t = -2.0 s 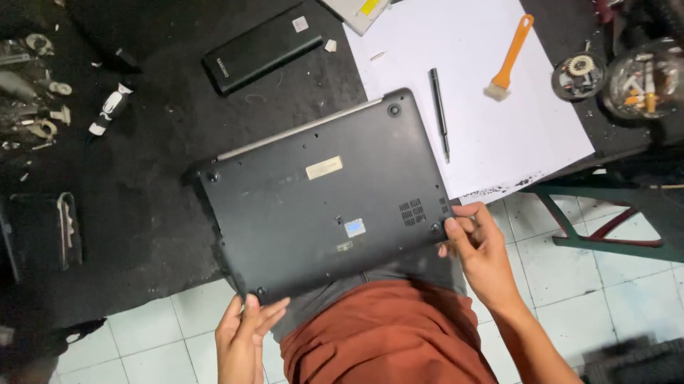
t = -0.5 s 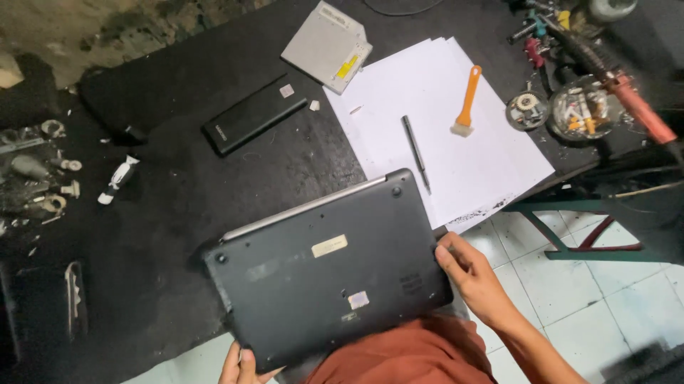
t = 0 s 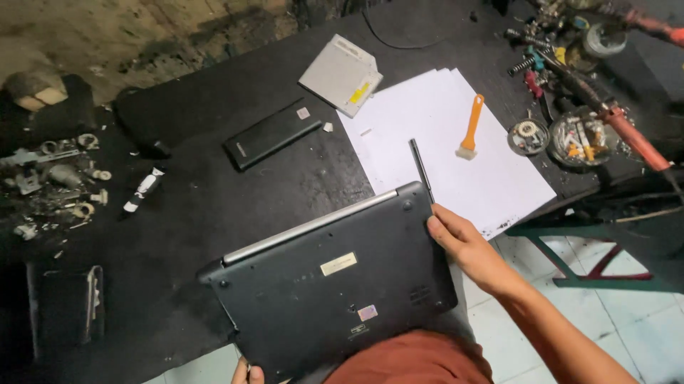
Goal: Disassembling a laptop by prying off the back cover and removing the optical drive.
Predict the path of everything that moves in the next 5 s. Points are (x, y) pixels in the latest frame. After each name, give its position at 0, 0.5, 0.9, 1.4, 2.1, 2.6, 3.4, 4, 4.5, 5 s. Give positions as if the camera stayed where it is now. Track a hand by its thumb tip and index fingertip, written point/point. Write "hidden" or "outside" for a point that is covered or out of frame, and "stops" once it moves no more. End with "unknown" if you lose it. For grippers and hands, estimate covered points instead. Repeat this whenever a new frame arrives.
black laptop: (337, 286) (340, 278) (324, 246) (332, 232) (324, 233) (310, 223) (318, 239) (319, 221) stops
right hand: (434, 221)/(417, 217) (412, 179)/(396, 188) (411, 205)/(390, 173) (417, 208)/(410, 178) (372, 277)/(364, 268) (353, 246)/(347, 245) (383, 286)/(362, 272) (369, 273)/(357, 255) (419, 247)/(425, 223) (423, 253)/(427, 231)

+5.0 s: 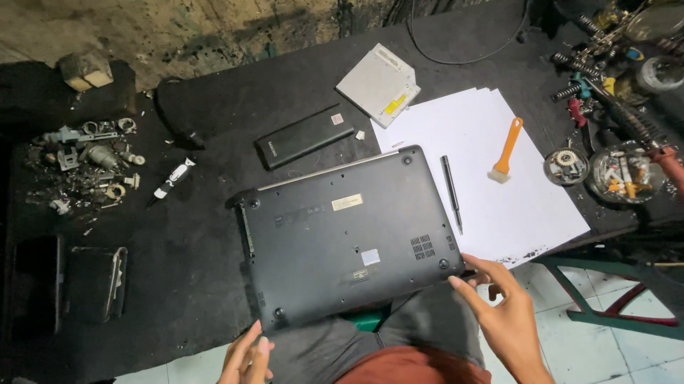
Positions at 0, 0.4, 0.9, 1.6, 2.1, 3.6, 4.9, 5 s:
left hand: (263, 342)/(260, 325) (260, 332)/(260, 320) (267, 318)/(272, 316) (260, 290)/(255, 329) (258, 287)/(263, 325) (249, 270)/(259, 302) (247, 261)/(235, 301) (247, 263)/(237, 305)
right hand: (455, 282)/(460, 258) (455, 282)/(461, 257) (457, 272)/(466, 258) (455, 260)/(467, 265) (400, 186)/(409, 153) (313, 322)/(294, 313) (364, 293)/(349, 337) (365, 296)/(361, 348)

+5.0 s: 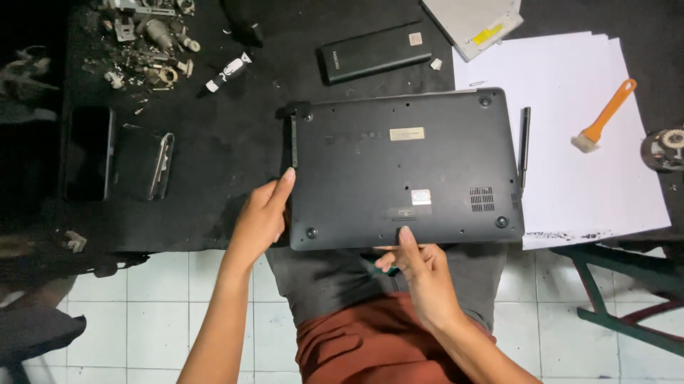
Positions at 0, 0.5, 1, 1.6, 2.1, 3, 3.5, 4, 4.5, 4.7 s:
black precision screwdriver: (525, 148) (525, 148) (525, 148) (525, 148) (525, 148) (525, 148) (544, 155) (558, 73) (506, 119) (501, 121)
left hand: (291, 172)/(274, 210) (292, 166)/(266, 198) (292, 168)/(273, 204) (296, 173)/(284, 209) (345, 179)/(319, 129) (353, 160)/(334, 111) (362, 147)/(360, 105) (374, 143)/(365, 106) (371, 140)/(368, 100) (353, 157)/(343, 112)
right hand: (403, 231)/(387, 279) (427, 240)/(433, 272) (516, 220)/(512, 250) (507, 222)/(537, 257) (454, 190)/(462, 161) (548, 136)/(552, 132) (543, 146)/(544, 111) (555, 82)/(588, 43) (488, 131)/(492, 105) (486, 133)/(489, 110)

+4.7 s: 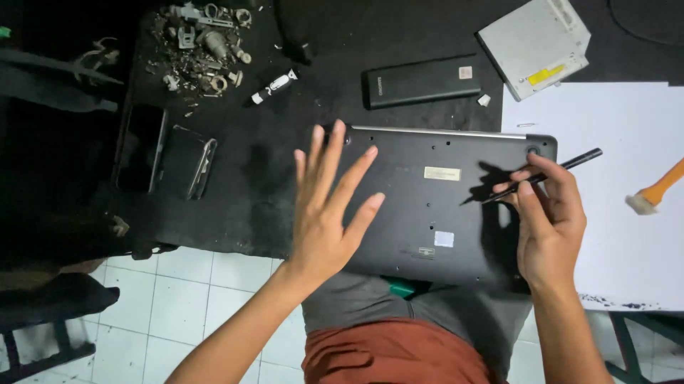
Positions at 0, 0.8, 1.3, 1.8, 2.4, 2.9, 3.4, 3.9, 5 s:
black precision screwdriver: (543, 176) (556, 182) (509, 194) (657, 141) (636, 127) (636, 129) (635, 128) (634, 127) (637, 246)
left hand: (380, 194)/(376, 150) (429, 228)/(431, 182) (418, 220)/(424, 188) (383, 203)/(370, 153) (379, 201)/(368, 150) (378, 202)/(366, 153) stops
right hand: (524, 184)/(532, 159) (537, 187)/(547, 167) (483, 204)/(533, 179) (621, 138)/outside (593, 131)/outside (598, 130)/outside (596, 131)/outside (604, 128)/outside (607, 241)/outside

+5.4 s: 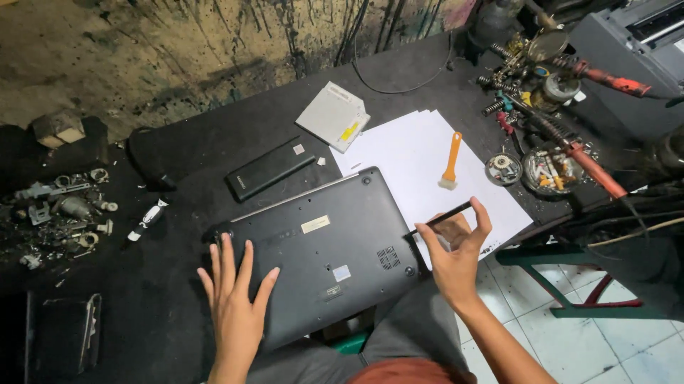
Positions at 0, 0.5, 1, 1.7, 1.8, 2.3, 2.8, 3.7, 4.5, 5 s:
black precision screwdriver: (440, 219) (439, 218) (445, 220) (464, 258) (465, 255) (466, 256) (465, 254) (427, 271) (415, 273) (416, 268)
left hand: (275, 277)/(250, 242) (274, 270)/(265, 241) stops
right hand: (420, 230)/(468, 200) (420, 230)/(466, 201) (429, 234)/(477, 206) (440, 269)/(490, 250) (444, 268)/(492, 245) (446, 267)/(497, 244) (446, 265)/(497, 241) (411, 281)/(453, 261) (398, 285)/(437, 263) (402, 284)/(446, 251)

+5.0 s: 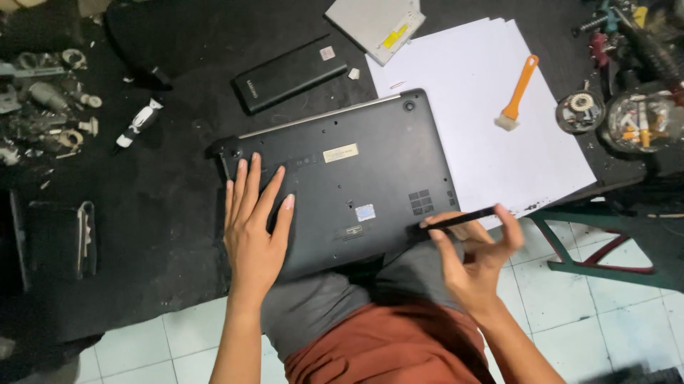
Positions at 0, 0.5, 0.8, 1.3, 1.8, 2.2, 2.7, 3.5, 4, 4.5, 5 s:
black precision screwdriver: (457, 220) (361, 244) (362, 247) (359, 256) (382, 210) (381, 189) (380, 189) (379, 197) (360, 82) stops
left hand: (291, 200)/(282, 170) (285, 201)/(277, 169) (284, 201)/(277, 169) (285, 201)/(279, 168) (287, 200)/(279, 168) (289, 200)/(280, 170) (289, 199)/(280, 169) (285, 202)/(278, 168) (286, 203)/(279, 169) (286, 201)/(279, 167) (276, 227)/(240, 154)
right hand: (434, 234)/(505, 207) (351, 254)/(381, 235) (349, 258)/(382, 241) (349, 263)/(378, 251) (362, 222)/(411, 199) (365, 199)/(410, 165) (363, 202)/(404, 169) (365, 211)/(403, 187) (344, 108)/(386, 53) (335, 102)/(375, 46) (341, 103)/(378, 40)

